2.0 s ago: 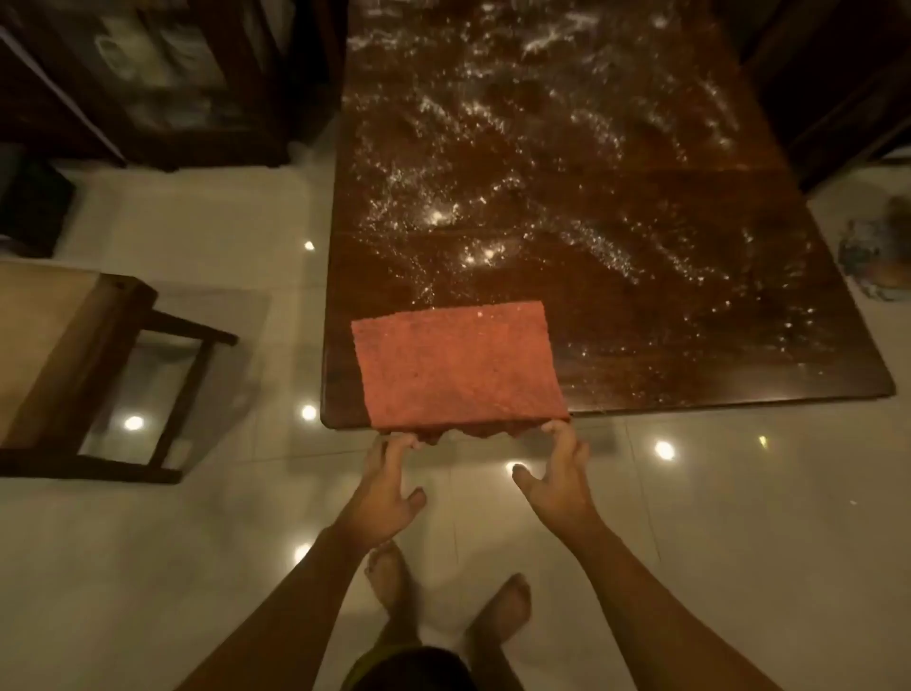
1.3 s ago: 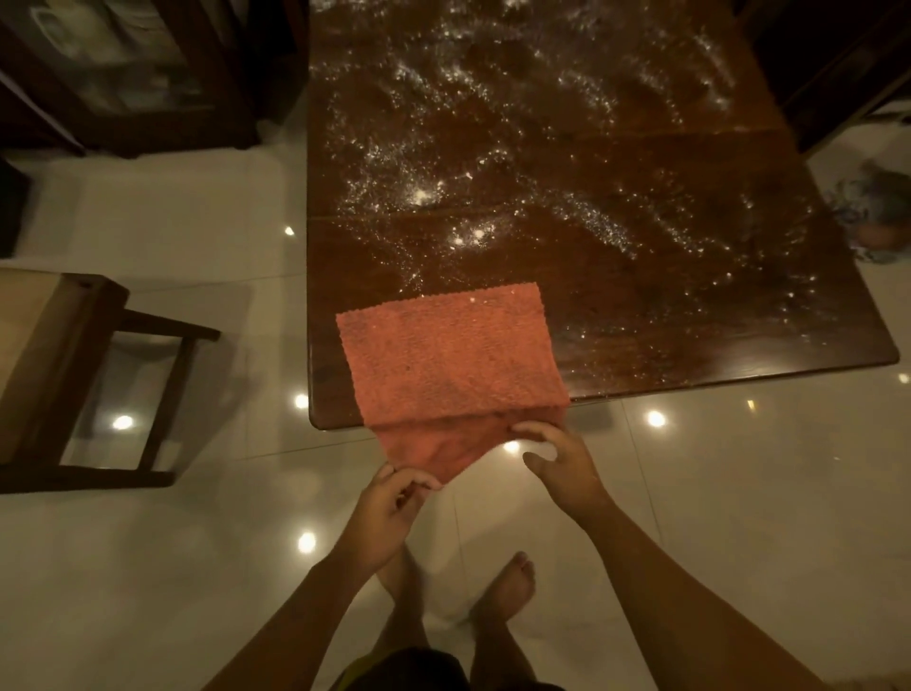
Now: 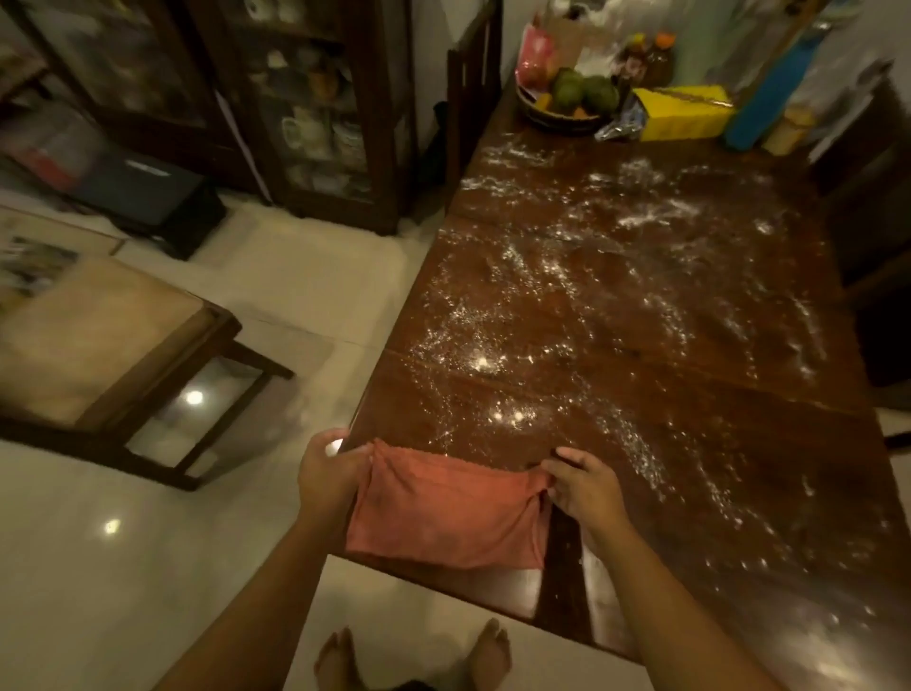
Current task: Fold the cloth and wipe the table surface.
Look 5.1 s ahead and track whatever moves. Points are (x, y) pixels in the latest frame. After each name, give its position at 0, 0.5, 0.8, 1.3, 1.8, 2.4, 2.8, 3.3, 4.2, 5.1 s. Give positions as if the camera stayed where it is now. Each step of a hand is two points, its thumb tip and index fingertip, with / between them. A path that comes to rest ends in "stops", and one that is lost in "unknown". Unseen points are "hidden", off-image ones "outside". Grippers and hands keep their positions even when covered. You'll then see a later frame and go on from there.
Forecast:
orange cleaning cloth: (450, 509) (451, 511) (446, 518) (499, 513) (510, 518) (496, 460) (473, 468) (499, 459) (504, 441) (695, 573)
left hand: (369, 459)/(354, 444) (391, 528)/(351, 495) (375, 533)/(365, 520) (468, 519)/(467, 504) (489, 508)/(480, 468) (398, 442)/(405, 395) (384, 426)/(405, 390) (383, 427)/(405, 387) (402, 443)/(415, 397) (555, 507)/(579, 455)
right hand: (542, 468)/(553, 454) (440, 499)/(420, 460) (403, 479)/(363, 464) (484, 465)/(471, 460) (528, 488)/(511, 460) (454, 467)/(468, 430) (445, 496)/(443, 452) (472, 480)/(473, 439) (476, 468)/(467, 430) (656, 593)/(651, 544)

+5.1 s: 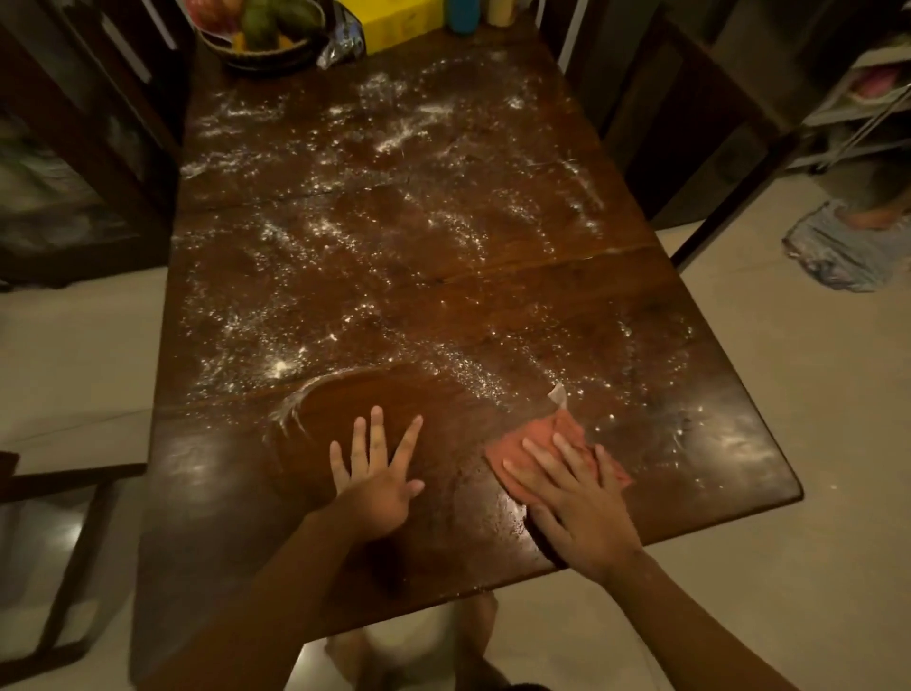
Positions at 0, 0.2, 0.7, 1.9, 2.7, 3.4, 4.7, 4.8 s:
orange cleaning cloth: (557, 464) (478, 456) (462, 474) (279, 450) (371, 379) (348, 350) (287, 403) (289, 427)
left hand: (416, 474)/(414, 412) (406, 475)/(409, 407) (349, 489)/(341, 438) (208, 490)/(193, 434) (194, 496)/(174, 436) (201, 501)/(187, 430) stops
right hand: (532, 502)/(512, 460) (452, 504)/(431, 461) (435, 523)/(412, 472) (261, 494)/(240, 462) (335, 392)/(336, 355) (327, 369)/(307, 344) (263, 436)/(242, 408) (280, 465)/(255, 448)

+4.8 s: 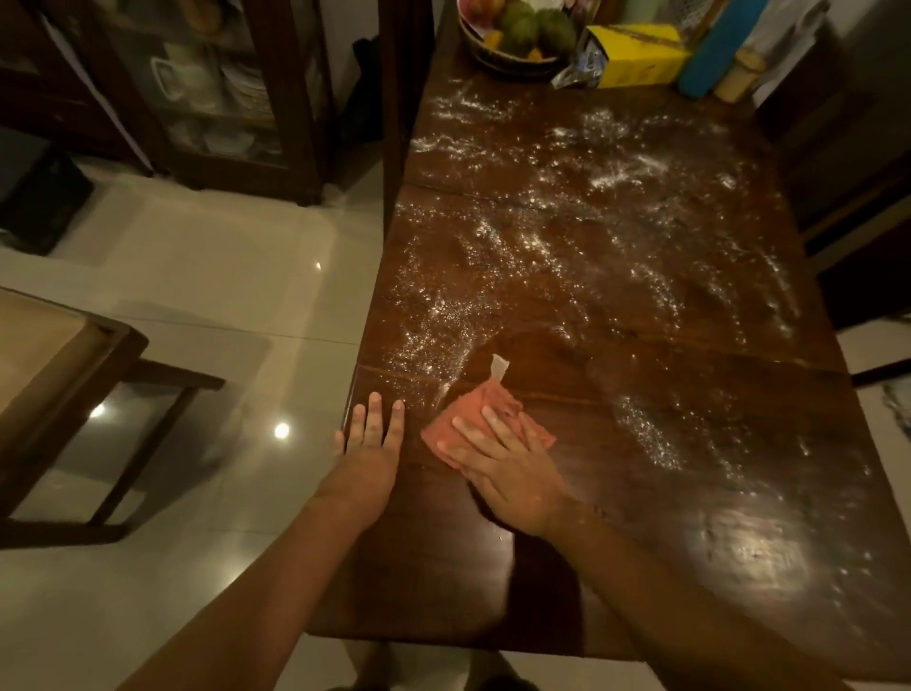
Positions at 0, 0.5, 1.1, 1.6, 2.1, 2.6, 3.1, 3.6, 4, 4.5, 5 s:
orange cleaning cloth: (485, 430) (509, 468) (479, 438) (470, 494) (524, 472) (632, 435) (635, 406) (637, 414) (629, 469) (789, 569) (748, 619)
left hand: (377, 461)/(390, 396) (389, 462)/(391, 400) (383, 463)/(395, 398) (397, 449)/(402, 404) (572, 477)/(531, 439) (652, 462)/(668, 423) (664, 428)/(679, 394) (669, 429)/(682, 400) (632, 487)/(669, 467) (805, 596)/(833, 556) (777, 637)/(768, 580)
right hand: (471, 464)/(445, 438) (501, 500)/(466, 478) (442, 465)/(430, 431) (457, 530)/(431, 502) (690, 547)/(656, 513) (695, 560)/(672, 521) (692, 557)/(672, 516) (694, 554)/(673, 517) (720, 591)/(689, 551) (909, 568)/outside (902, 575)/outside

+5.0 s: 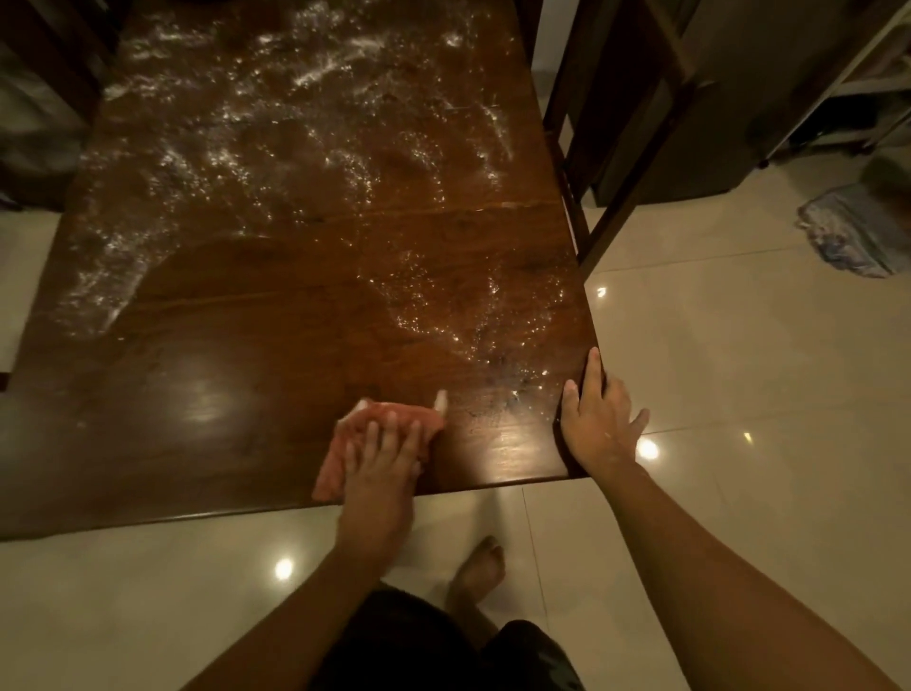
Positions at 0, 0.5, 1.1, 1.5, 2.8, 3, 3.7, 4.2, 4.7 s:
orange cleaning cloth: (377, 450) (465, 397) (520, 425) (512, 363) (421, 285) (413, 320) (526, 292) (425, 328) (436, 406)
left hand: (407, 461)/(413, 414) (488, 396)/(491, 360) (538, 467)/(564, 408) (544, 377)/(556, 331) (451, 281)/(444, 250) (431, 334)/(445, 295) (556, 304)/(554, 266) (454, 318)/(438, 289) (467, 398)/(444, 364)
right hand: (573, 382)/(599, 350) (570, 381)/(597, 349) (592, 386)/(593, 351) (600, 396)/(594, 359) (538, 344)/(575, 301) (543, 345)/(578, 305) (616, 324)/(603, 291) (585, 330)/(563, 294) (558, 349)/(530, 300)

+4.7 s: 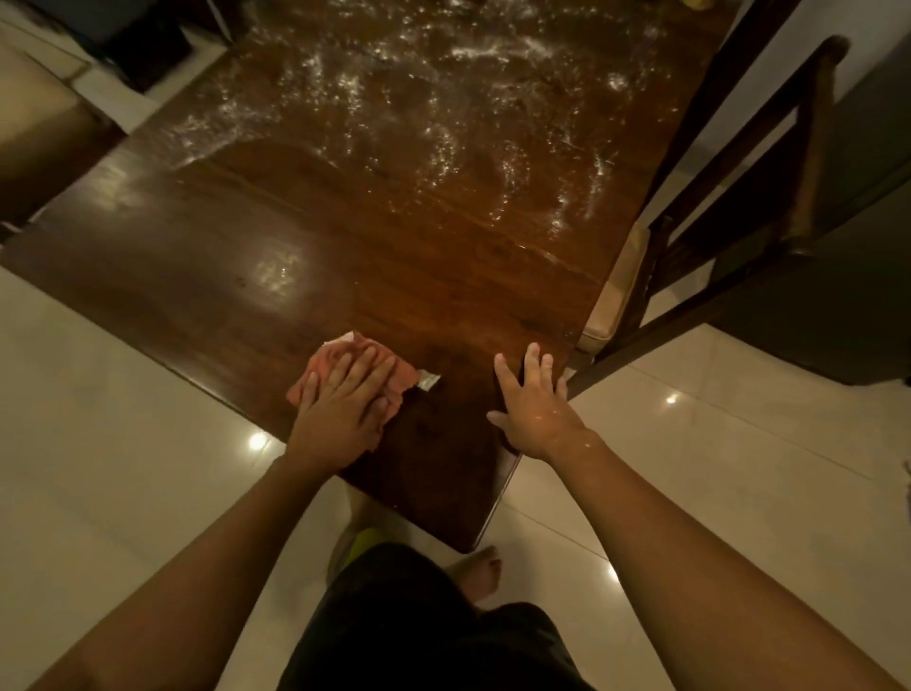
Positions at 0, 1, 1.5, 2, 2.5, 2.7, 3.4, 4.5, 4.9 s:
orange cleaning cloth: (352, 385) (366, 439) (325, 358) (346, 247) (434, 223) (407, 215) (506, 206) (562, 231) (554, 228)
left hand: (382, 396)/(386, 355) (388, 467)/(406, 422) (355, 360)/(358, 325) (374, 245)/(373, 216) (460, 242)/(474, 216) (425, 225)/(442, 199) (530, 220)/(545, 193) (569, 253)/(605, 235) (563, 240)/(595, 234)
right hand: (495, 410)/(503, 351) (445, 484)/(465, 426) (448, 461)/(483, 407) (457, 315)/(496, 282) (465, 307)/(494, 274) (473, 305)/(495, 275) (484, 309)/(496, 275) stops

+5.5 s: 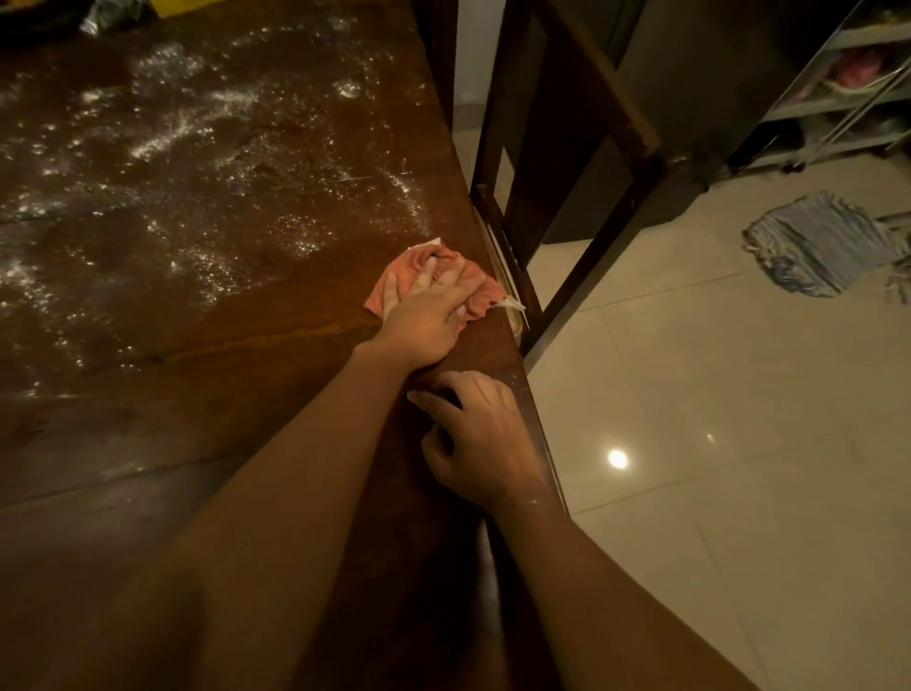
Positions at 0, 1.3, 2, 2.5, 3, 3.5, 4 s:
orange cleaning cloth: (433, 289) (427, 638) outside outside outside outside outside
left hand: (460, 301)/(484, 269) (433, 690)/(489, 657) outside outside outside outside outside
right hand: (432, 431)/(416, 392) (479, 521)/(486, 459) (159, 643)/(207, 506) outside outside outside outside

